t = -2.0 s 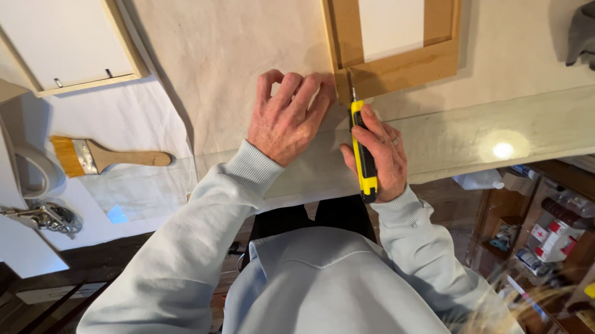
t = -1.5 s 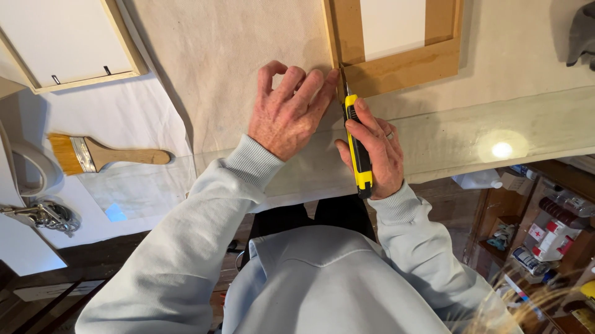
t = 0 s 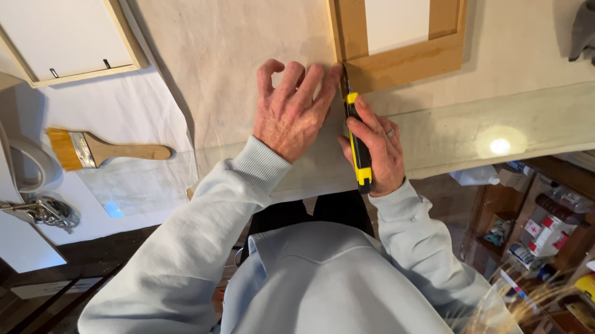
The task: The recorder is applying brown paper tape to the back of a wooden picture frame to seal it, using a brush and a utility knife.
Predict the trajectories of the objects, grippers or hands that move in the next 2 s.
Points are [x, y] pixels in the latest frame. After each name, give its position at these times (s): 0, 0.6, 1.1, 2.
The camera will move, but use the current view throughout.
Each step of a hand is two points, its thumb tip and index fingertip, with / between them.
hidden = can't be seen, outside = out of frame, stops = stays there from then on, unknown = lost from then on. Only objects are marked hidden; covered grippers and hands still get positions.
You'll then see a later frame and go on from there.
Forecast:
yellow and black utility knife: [358, 140] [361, 152] [361, 163] [444, 163]
left hand: [331, 79]/[337, 72] [333, 96]/[339, 64] [334, 95]/[337, 67] [431, 43]/[454, 11]
right hand: [341, 137]/[348, 120] [341, 151]/[353, 138] [341, 160]/[352, 146] [427, 153]/[437, 144]

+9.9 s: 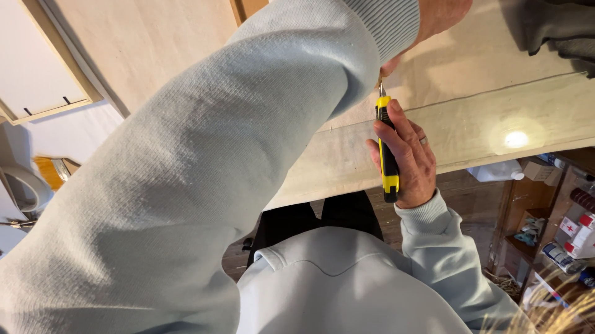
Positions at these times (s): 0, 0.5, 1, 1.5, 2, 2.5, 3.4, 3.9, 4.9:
yellow and black utility knife: [387, 147] [390, 148] [429, 156] outside outside hidden hidden hidden hidden
right hand: [369, 138]/[373, 120] [372, 145]/[378, 128] [400, 156]/[418, 138] outside [363, 104]/[356, 71] [346, 100]/[334, 75] [342, 49]/[339, 47] [337, 74]/[335, 75] [283, 90]/[282, 88]

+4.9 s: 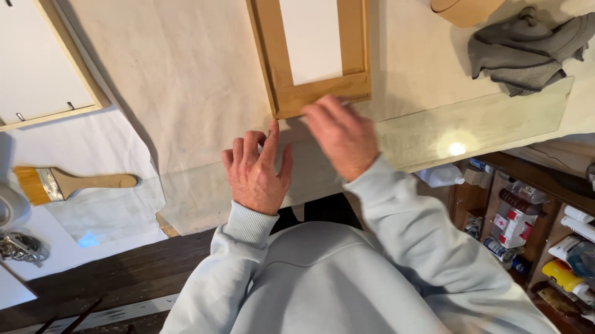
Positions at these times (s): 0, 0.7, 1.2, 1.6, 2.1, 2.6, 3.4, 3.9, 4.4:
left hand: [286, 144]/[277, 120] [286, 144]/[274, 118] [280, 135]/[274, 122] [278, 119]/[281, 121] [279, 117]/[282, 119] [276, 116]/[281, 120] [277, 121]/[278, 124] stops
right hand: [309, 114]/[309, 112] [293, 115]/[288, 113] [327, 112]/[328, 109] [365, 104]/[364, 102] [366, 106]/[364, 102] [362, 114]/[361, 98] [361, 109]/[363, 104] [355, 119]/[354, 109] [335, 123]/[332, 108]

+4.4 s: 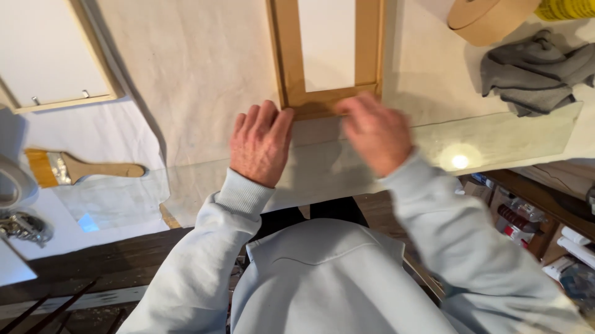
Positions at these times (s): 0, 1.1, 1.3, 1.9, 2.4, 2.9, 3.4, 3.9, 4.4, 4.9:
dark gray cloth: [535, 73] [535, 73] [535, 73] [540, 78] [437, 97] [444, 80] [433, 113] [347, 121] [357, 83] [334, 71]
left hand: [290, 115]/[289, 114] [295, 117]/[293, 117] [295, 119]/[293, 118] [306, 163]/[304, 142] [355, 166]/[337, 133] [356, 164]/[339, 135] [356, 165]/[341, 135] [364, 169]/[346, 139] [363, 172]/[339, 137] [362, 170]/[339, 137]
right hand: [344, 122]/[342, 107] [334, 125]/[329, 110] [346, 123]/[344, 109] [469, 93]/[491, 66] [395, 113]/[376, 112] [404, 97]/[387, 97] [405, 123]/[377, 118] [331, 124]/[303, 118] [328, 100]/[309, 105] [306, 92]/[297, 105]

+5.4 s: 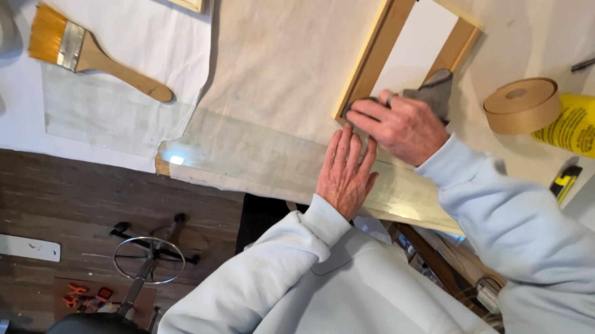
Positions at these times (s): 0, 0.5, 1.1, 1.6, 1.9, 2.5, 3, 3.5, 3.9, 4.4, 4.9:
dark gray cloth: [414, 98] [422, 87] [434, 72] [430, 83] [422, 87] [415, 113] [405, 118] [465, 154] [468, 136] [482, 147] [452, 117]
left hand: [375, 174]/[374, 136] [375, 175]/[373, 139] [376, 175]/[375, 137] [373, 175]/[374, 136] [376, 173]/[375, 135] [377, 174]/[375, 140] [375, 172]/[373, 142] [380, 169]/[380, 134] [389, 170]/[394, 131] [397, 171]/[386, 133] [395, 151]/[368, 127]
right hand: [370, 112]/[354, 113] [374, 98]/[361, 101] [375, 94]/[366, 94] [375, 92]/[363, 88] [378, 106]/[365, 91] [369, 123]/[356, 112] [358, 123]/[359, 111] [418, 149]/[420, 146] [420, 130]/[413, 125] [455, 137]/[474, 109] [448, 14]/outside

